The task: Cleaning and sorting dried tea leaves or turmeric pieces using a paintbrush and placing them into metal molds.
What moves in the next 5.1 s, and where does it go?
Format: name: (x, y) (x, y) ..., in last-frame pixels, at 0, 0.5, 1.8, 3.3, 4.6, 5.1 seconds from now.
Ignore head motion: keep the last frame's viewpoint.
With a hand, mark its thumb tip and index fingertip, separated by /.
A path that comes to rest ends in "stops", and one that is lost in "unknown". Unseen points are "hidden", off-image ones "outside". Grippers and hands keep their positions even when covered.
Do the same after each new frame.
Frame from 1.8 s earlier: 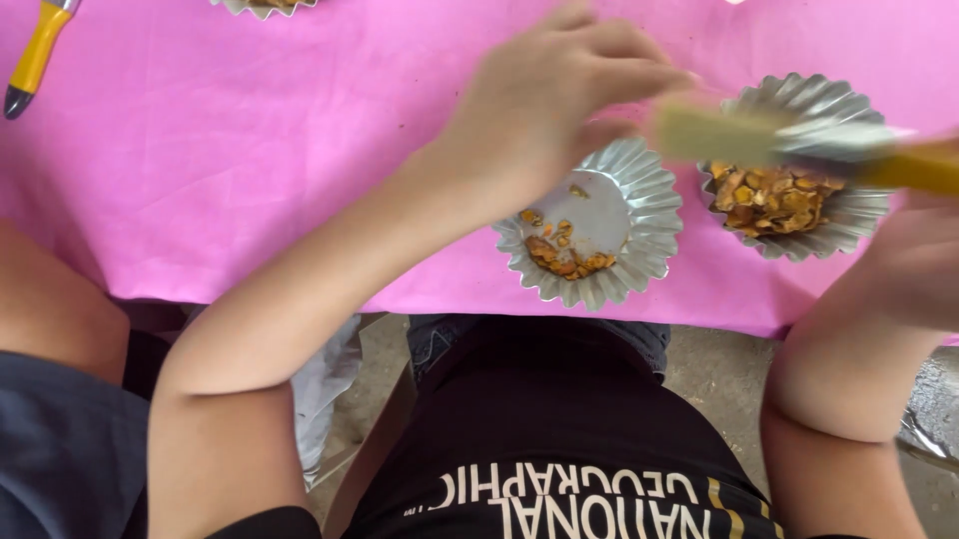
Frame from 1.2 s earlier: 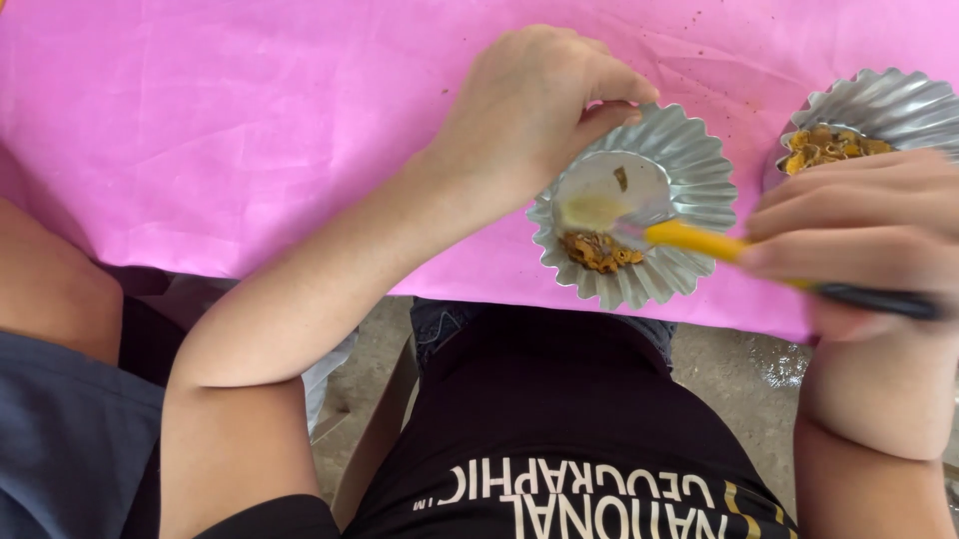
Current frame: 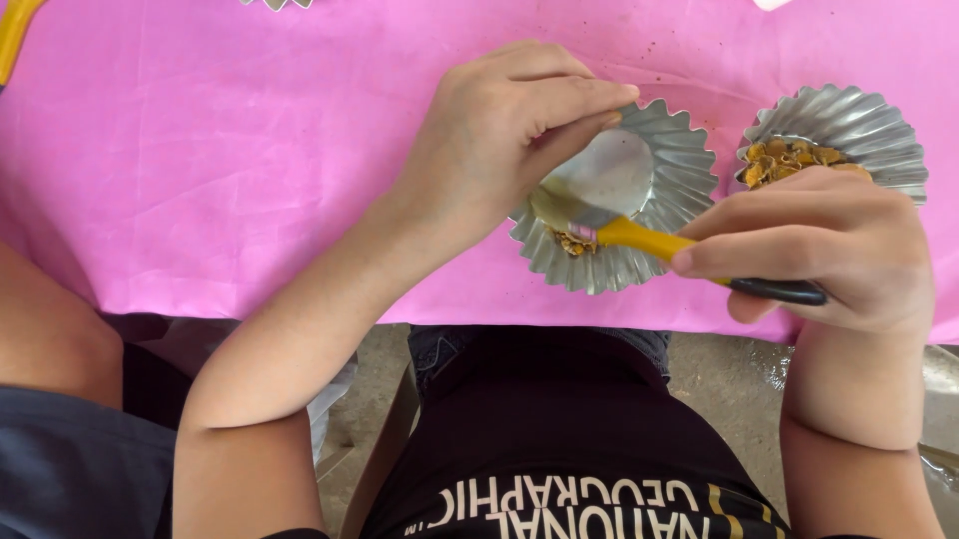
yellow-handled paintbrush: (670, 249) (682, 243) (759, 190) (789, 181) (816, 157) (820, 153)
fluted metal mold: (614, 196) (615, 198) (617, 185) (603, 227) stops
left hand: (614, 116)/(639, 95) (616, 116)/(642, 91) (595, 104)/(603, 95) (582, 218)/(594, 205) (573, 277)/(584, 300) (557, 263)/(537, 285)
right hand: (737, 306)/(694, 259) (758, 297)/(712, 252) (855, 236)/(771, 181) (948, 166)/(856, 156) (941, 169)/(896, 125) (951, 170)/(892, 133)

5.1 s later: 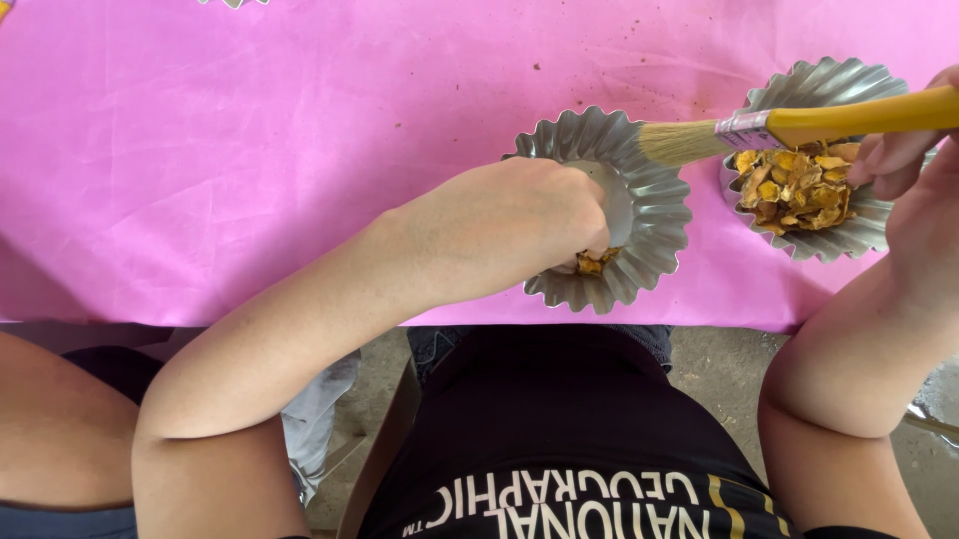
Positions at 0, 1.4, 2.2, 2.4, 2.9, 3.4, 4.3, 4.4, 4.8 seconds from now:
yellow-handled paintbrush: (842, 120) (876, 164) (906, 130) (880, 169) (882, 151) (917, 168) (918, 172) outside (943, 141)
dried turmeric slice: hidden (629, 103) (628, 129) (637, 101) (631, 128) (626, 153) (649, 131) (634, 104) (631, 49)
left hand: (555, 250)/(533, 275) (621, 116)/(641, 89) (632, 125)/(654, 81) (633, 119)/(649, 105) (619, 131)/(640, 121) (624, 157)/(643, 144) (641, 143)/(657, 107) (633, 111)/(653, 64) (611, 61)/(639, 15)
right hand: outside/(924, 93) outside outside outside outside outside outside outside outside

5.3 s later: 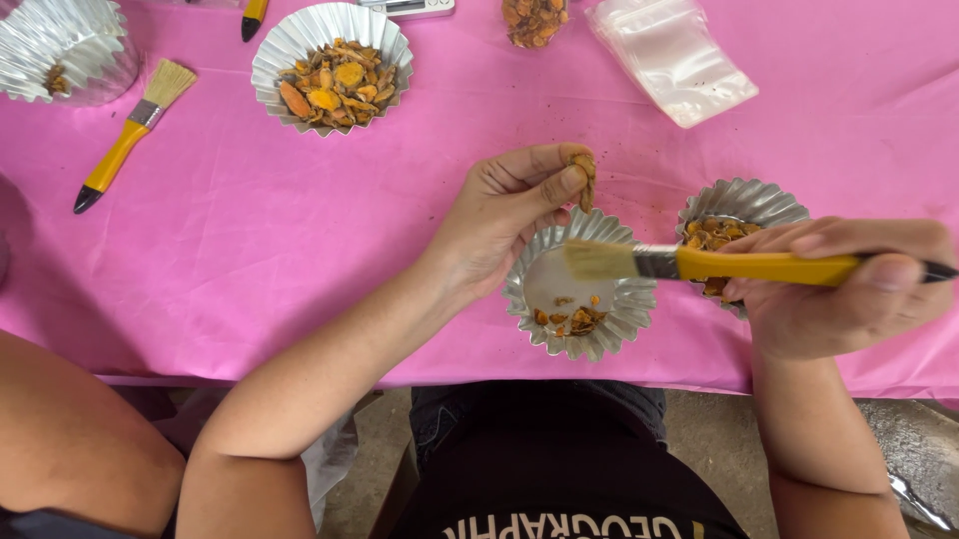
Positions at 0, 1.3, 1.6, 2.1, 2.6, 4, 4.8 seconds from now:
yellow-handled paintbrush: (749, 266) (787, 253) (755, 258) (798, 279) (764, 259) (754, 227) (790, 222)
dried turmeric slice: (584, 178) (602, 206) hidden hidden hidden (571, 163) (564, 189)
left hand: (575, 182)/(588, 159) (592, 217)/(609, 204) (589, 224)/(602, 210) (602, 239)/(608, 229) (597, 233)/(605, 221) (564, 178)/(576, 156) (557, 192)/(566, 172)
right hand: (913, 278)/(841, 254) (950, 305)/(870, 254) (899, 327)/(840, 268) (952, 327)/(868, 287) (899, 330)/(828, 263) (936, 227)/(855, 216) (955, 202)/(873, 194)

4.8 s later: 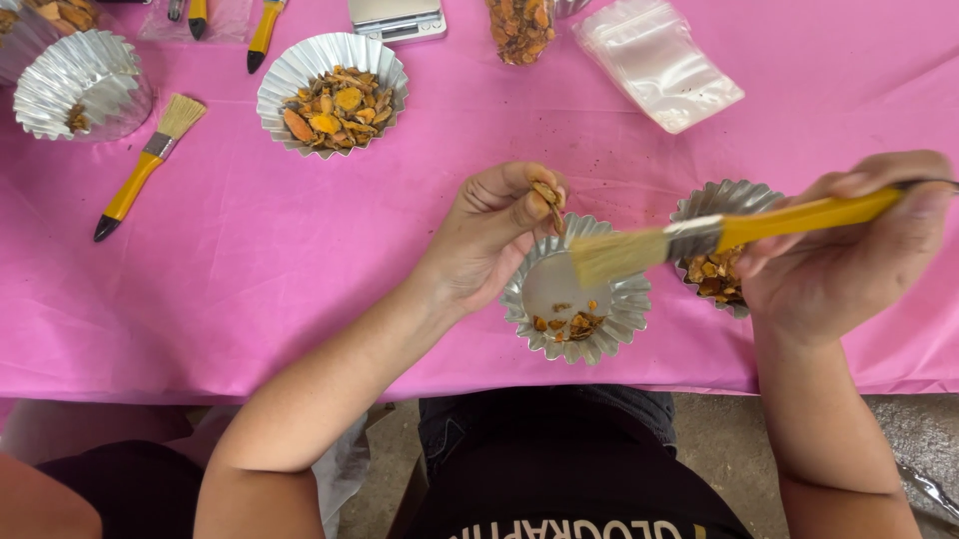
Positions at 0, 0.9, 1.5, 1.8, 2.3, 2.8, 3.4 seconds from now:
yellow-handled paintbrush: (767, 225) (689, 257) (684, 274) (685, 274) (646, 293) (944, 204) hidden
dried turmeric slice: (548, 202) (540, 154) (545, 172) (552, 163) (546, 169) (648, 219) hidden
left hand: (542, 205)/(550, 186) (536, 175)/(549, 150) (539, 174)/(547, 153) (543, 175)/(550, 153) (541, 173)/(554, 154) (645, 230)/(654, 213) (699, 221)/(712, 237)
right hand: (920, 200)/(844, 195) (793, 331)/(746, 283) (738, 384)/(720, 328) (779, 402)/(741, 321) (708, 342)/(701, 321) outside outside

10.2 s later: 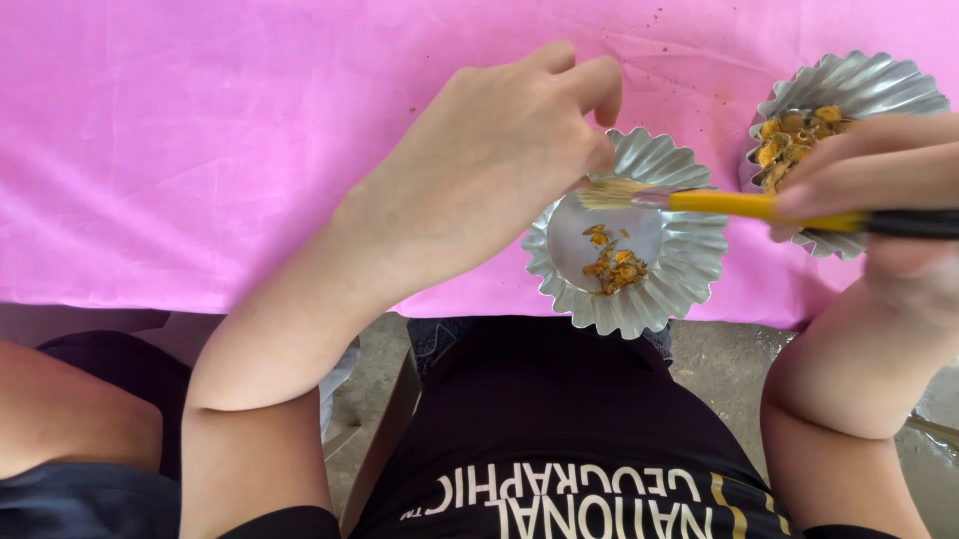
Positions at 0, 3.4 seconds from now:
yellow-handled paintbrush: (764, 208) (919, 169)
left hand: (577, 159)/(578, 164) (634, 218)/(646, 225)
right hand: (894, 244)/(774, 201) outside

